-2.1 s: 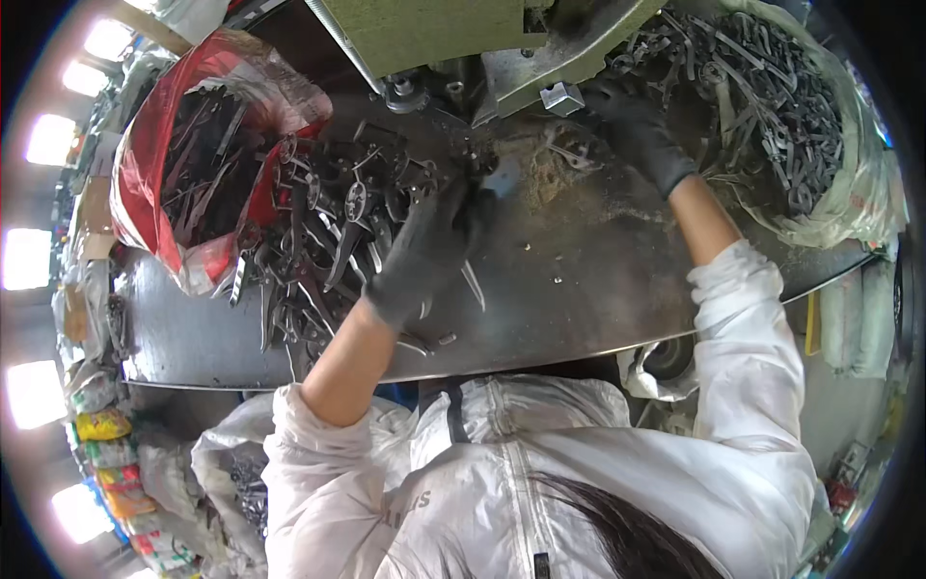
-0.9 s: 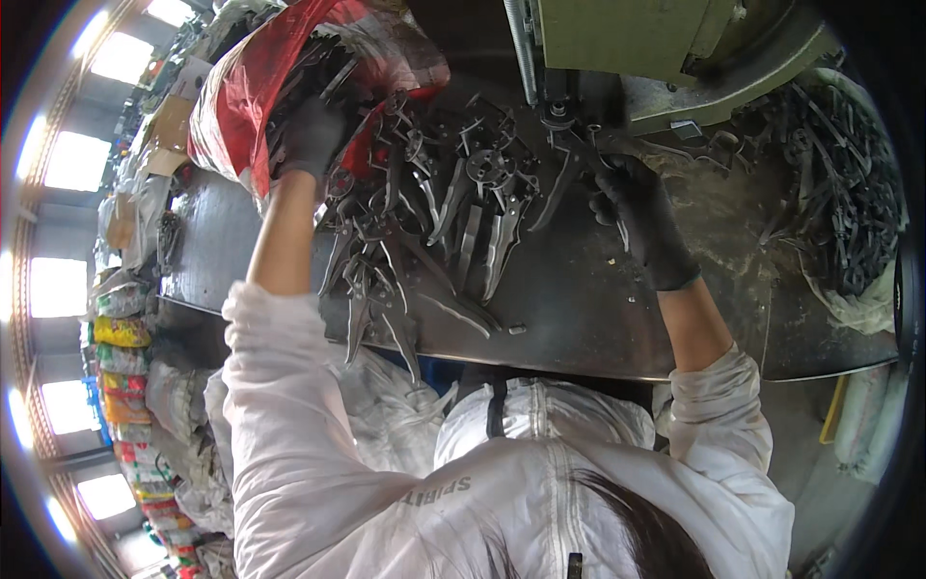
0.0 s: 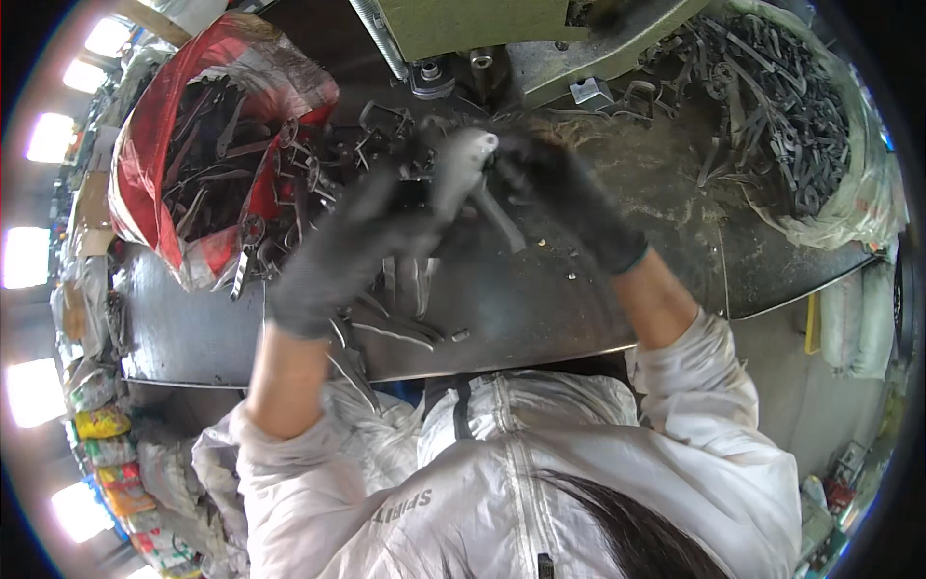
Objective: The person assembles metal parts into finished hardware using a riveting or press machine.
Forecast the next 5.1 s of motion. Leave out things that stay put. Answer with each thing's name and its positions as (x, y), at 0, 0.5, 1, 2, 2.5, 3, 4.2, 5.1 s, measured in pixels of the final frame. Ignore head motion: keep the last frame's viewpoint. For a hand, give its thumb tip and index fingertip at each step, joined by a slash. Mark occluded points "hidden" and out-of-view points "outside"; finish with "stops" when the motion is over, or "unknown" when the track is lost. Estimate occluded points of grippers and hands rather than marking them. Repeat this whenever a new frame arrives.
metal locking clamp: (457, 174) (451, 144) (474, 141) (474, 152) (485, 153) (453, 162) hidden hidden
metal locking clamp: hidden hidden hidden hidden (349, 151) (369, 144) (469, 132) (470, 129)
left hand: (436, 204)/(436, 160) (459, 185)/(447, 185) (456, 168)/(466, 148) (218, 174)/(216, 157) (356, 167)/(347, 128) (402, 146)/(402, 144) (460, 171)/(477, 148) (265, 132)/(264, 118)
right hand: (508, 158)/(508, 139) (627, 132)/(618, 120) (531, 152)/(524, 132) (511, 161)/(504, 147) (516, 160)/(510, 160) (491, 173)/(487, 161) (524, 143)/(511, 129) (521, 163)/(511, 146)

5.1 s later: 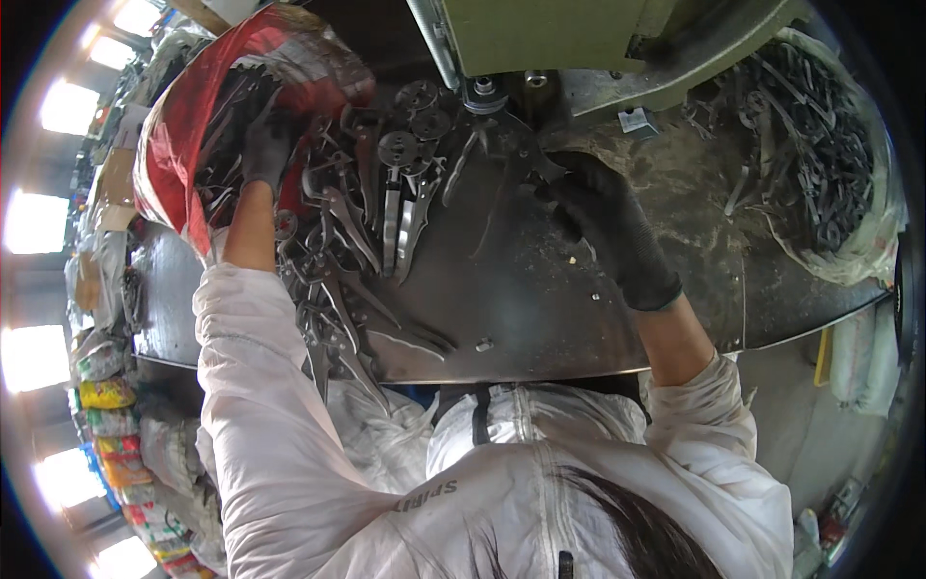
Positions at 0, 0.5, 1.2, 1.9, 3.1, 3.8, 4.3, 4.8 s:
metal locking clamp: (506, 142) (511, 170) (479, 241) stops
metal locking clamp: hidden (417, 175) (495, 174) (510, 150) (529, 167) hidden hidden hidden
metal locking clamp: hidden hidden hidden hidden (389, 168) (481, 164) (511, 152) (511, 152)
left hand: (298, 128)/(297, 113) (402, 189)/(402, 187) (469, 213)/(478, 187) (488, 185)/(497, 171) (379, 187)/(379, 157) (488, 194)/(479, 176) (489, 213)/(502, 176) (490, 197)/(497, 176)
right hand: (558, 183)/(548, 165) (551, 201)/(541, 187) (692, 177)/(699, 161) (554, 183)/(551, 161) (559, 195)/(550, 186) (761, 224)/(764, 214) (593, 157)/(580, 139) (557, 187)/(548, 161)

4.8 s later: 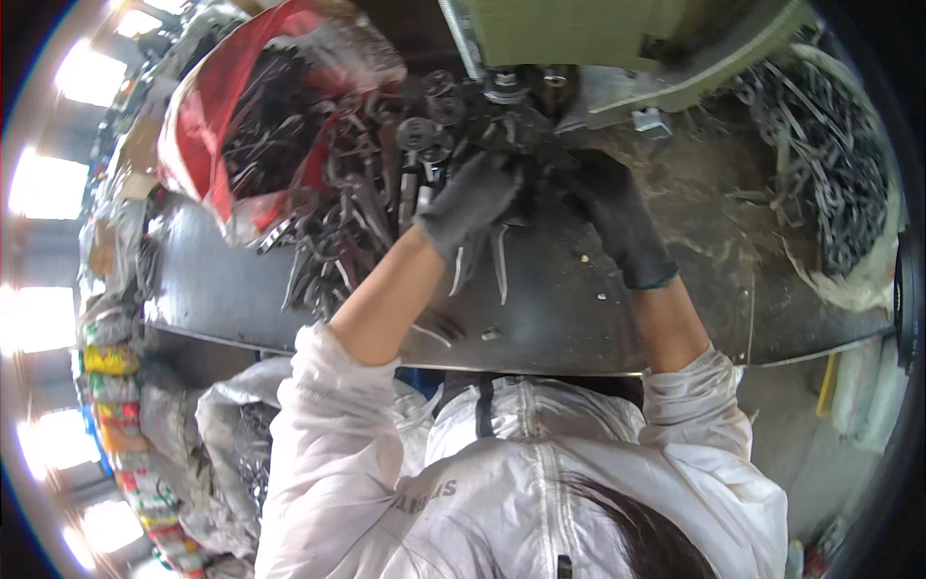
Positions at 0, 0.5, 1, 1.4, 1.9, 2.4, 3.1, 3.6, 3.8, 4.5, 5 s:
metal locking clamp: (527, 148) (544, 157) (536, 163) hidden hidden hidden hidden hidden hidden hidden hidden
metal locking clamp: hidden hidden hidden (573, 193) (508, 154) (516, 151) (530, 154) (544, 167) (554, 219) hidden hidden
metal locking clamp: hidden hidden hidden hidden hidden hidden hidden (378, 118) (566, 168) (520, 146) (530, 148)
left hand: (504, 190)/(512, 170) (308, 120)/(304, 117) (312, 103)/(312, 82) (541, 202)/(545, 171) (493, 195)/(500, 170) (507, 191)/(518, 169) (313, 103)/(312, 94) (363, 142)/(370, 131) (550, 198)/(549, 184) (496, 197)/(508, 163) (509, 182)/(523, 170)
right hand: (569, 183)/(561, 158) (578, 179)/(571, 173) (568, 189)/(557, 182) (575, 191)/(577, 161) (677, 206)/(674, 186) (559, 169)/(552, 153) (574, 162)/(565, 153) (575, 186)/(566, 187) (581, 177)/(587, 165) (593, 169)/(583, 154) (564, 169)/(558, 158)

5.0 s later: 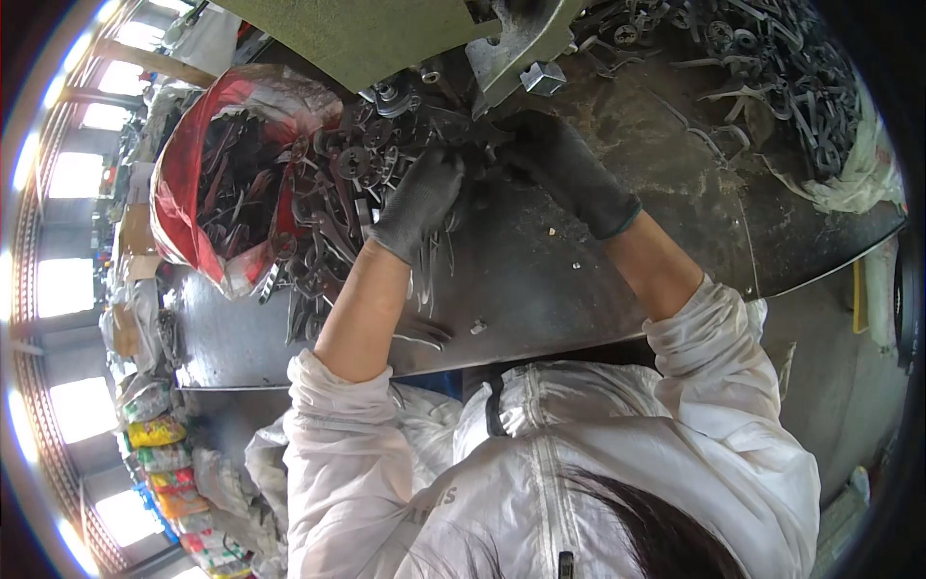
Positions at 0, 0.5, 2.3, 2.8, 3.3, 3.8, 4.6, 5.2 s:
bunch of locking clamps with round pads: (336, 203) (336, 203) (339, 231) (322, 178) (326, 157) (347, 163) (336, 242) (232, 279)
metal locking clamp: (470, 138) (476, 161) hidden hidden hidden hidden hidden hidden
left hand: (463, 175)/(475, 160) (443, 181)/(453, 170) (339, 305)/(337, 294) (310, 233)/(324, 214) (318, 186)/(318, 182) (328, 205)/(331, 191) (354, 322)/(349, 304) (269, 369)/(263, 359)
right hand: (502, 148)/(496, 139) (505, 159)/(497, 153) (403, 190)/(400, 168) (379, 114)/(372, 106) (357, 98)/(344, 107) (393, 115)/(386, 119) (439, 231)/(416, 193) (315, 223)/(290, 160)

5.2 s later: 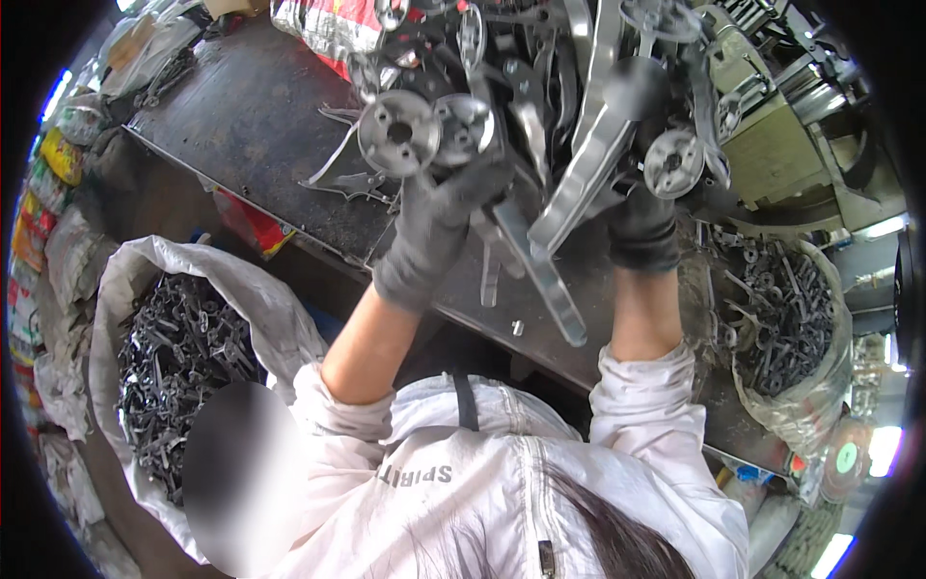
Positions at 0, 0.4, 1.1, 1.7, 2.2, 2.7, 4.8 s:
bunch of locking clamps with round pads: (538, 101) (487, 41) hidden hidden hidden hidden hidden
metal locking clamp: (347, 177) (347, 177) (347, 177) (349, 140) (318, 185) hidden hidden
metal locking clamp: (366, 122) (366, 122) (366, 122) (390, 114) (364, 135) hidden hidden
small bunch of locking clamps: hidden hidden (453, 208) (581, 136) (582, 132) (169, 263) hidden
left hand: (504, 193)/(521, 182) (405, 152)/(423, 108) (232, 299)/(201, 278) (354, 160)/(373, 114) (342, 185)/(347, 152) (183, 402)/(161, 388) (475, 201)/(474, 161)
right hand: (626, 167)/(636, 118) (610, 67)/(570, 38) (424, 248)/(440, 181) (571, 172)/(605, 158) (574, 148)/(582, 139) (258, 231)/(252, 170) unknown

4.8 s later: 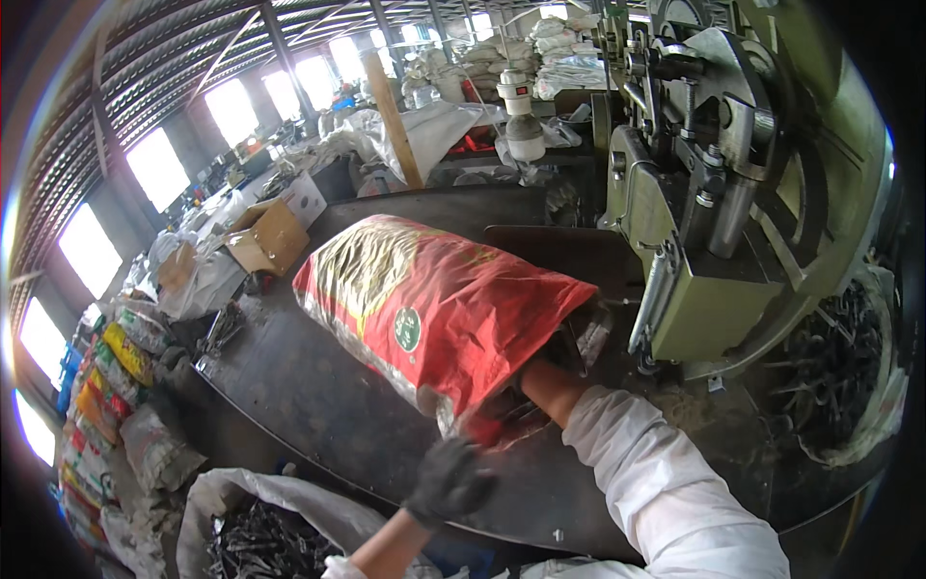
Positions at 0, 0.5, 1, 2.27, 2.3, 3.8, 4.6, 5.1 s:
curved metal jaw piece: hidden hidden hidden hidden hidden hidden (763, 400) (729, 374)
left hand: (486, 464)/(471, 440) (566, 415)/(530, 377) (633, 435)/(636, 397) (555, 367)/(555, 351) (559, 369)/(559, 353) (573, 394)/(582, 366) (563, 395)/(561, 377) (612, 414)/(610, 415)

